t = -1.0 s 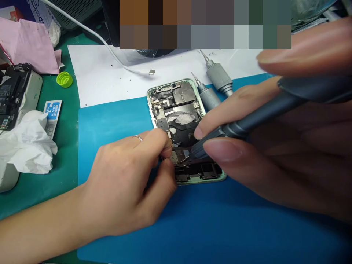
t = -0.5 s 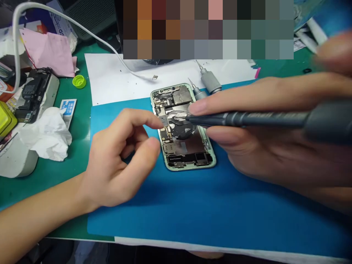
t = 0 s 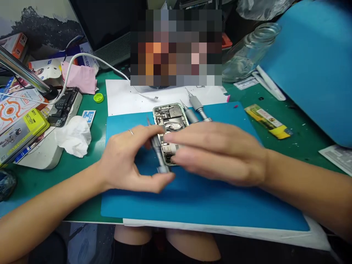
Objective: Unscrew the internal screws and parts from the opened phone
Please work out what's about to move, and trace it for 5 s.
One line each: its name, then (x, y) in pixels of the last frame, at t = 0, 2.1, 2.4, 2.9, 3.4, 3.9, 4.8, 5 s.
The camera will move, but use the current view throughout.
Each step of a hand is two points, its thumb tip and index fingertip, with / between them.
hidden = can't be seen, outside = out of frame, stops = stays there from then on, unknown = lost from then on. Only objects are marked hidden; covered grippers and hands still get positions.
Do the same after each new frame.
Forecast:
dark gray precision screwdriver: hidden (225, 109) (211, 105) (197, 143) (174, 151) (209, 108) (205, 103) (205, 103)
slim silver precision screwdriver: (158, 149) (144, 121) (144, 121) (146, 113) stops
left hand: (170, 173)/(165, 135) (147, 142)/(149, 133) (147, 143)/(150, 134) (148, 145)/(152, 136) (148, 144)/(152, 137) (188, 145)/(177, 120) (168, 138)/(168, 136) (169, 138)/(168, 138)

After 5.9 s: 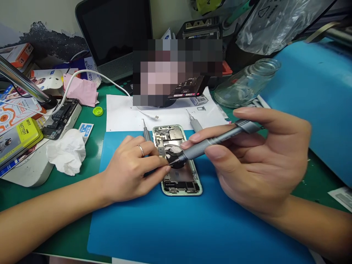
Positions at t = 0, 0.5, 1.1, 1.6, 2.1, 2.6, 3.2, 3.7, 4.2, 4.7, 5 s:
right hand: (208, 148)/(235, 116) (202, 148)/(236, 116) (194, 151)/(236, 113) (194, 152)/(236, 113) (195, 151)/(234, 113) (198, 153)/(235, 117) (197, 153)/(237, 118) (196, 153)/(237, 117) (197, 152)/(237, 119) stops

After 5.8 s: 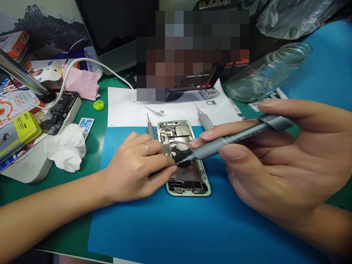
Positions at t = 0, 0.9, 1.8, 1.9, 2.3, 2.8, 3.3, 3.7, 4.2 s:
left hand: (175, 165)/(172, 165) (174, 164)/(169, 167) (177, 166)/(169, 168) (177, 166)/(169, 168) (178, 167)/(170, 168) (179, 167)/(170, 168) (180, 169)/(170, 168) stops
right hand: (209, 149)/(267, 106) (208, 150)/(270, 108) (207, 150)/(264, 105) (207, 150)/(266, 105) (206, 150)/(260, 107) (206, 151)/(266, 108) (209, 150)/(257, 106) (210, 151)/(260, 106) (211, 150)/(268, 106)

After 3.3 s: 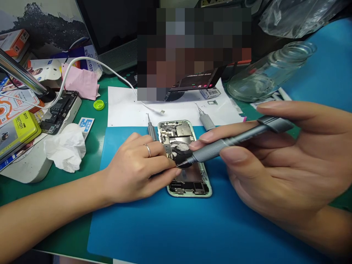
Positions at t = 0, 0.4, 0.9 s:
right hand: (210, 151)/(261, 106) (211, 152)/(264, 106) (212, 151)/(272, 107)

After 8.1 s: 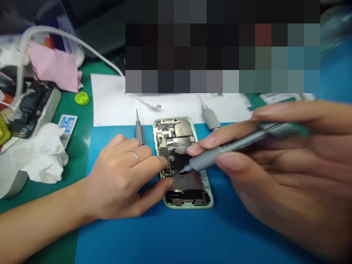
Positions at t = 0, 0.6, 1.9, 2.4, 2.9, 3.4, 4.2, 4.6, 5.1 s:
dark gray precision screwdriver: (239, 144) (232, 164) (239, 159) (231, 159) (229, 160) (229, 161) (230, 160) stops
left hand: (170, 174)/(163, 166) (169, 179)/(165, 164) (170, 176)/(159, 173) (169, 175)/(159, 173) (169, 174)/(155, 174) (169, 175)/(155, 174) (170, 174)/(160, 172) (170, 176)/(163, 170) (170, 177)/(160, 173)

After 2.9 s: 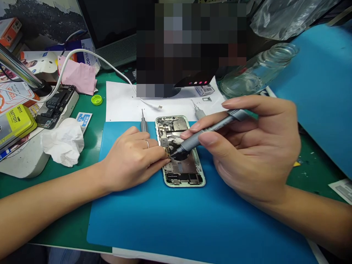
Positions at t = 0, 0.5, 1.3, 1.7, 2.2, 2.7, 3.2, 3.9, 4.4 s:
left hand: (169, 158)/(157, 161) (169, 158)/(157, 160) (170, 158)/(162, 159) (170, 160)/(164, 157) (170, 160)/(162, 160) stops
right hand: (196, 133)/(223, 113) (197, 134)/(228, 112) (195, 135)/(229, 109) (195, 136)/(229, 107) (195, 135)/(229, 105) (194, 136)/(223, 107) (194, 135)/(229, 103) (193, 137)/(234, 104) (193, 138)/(234, 102)

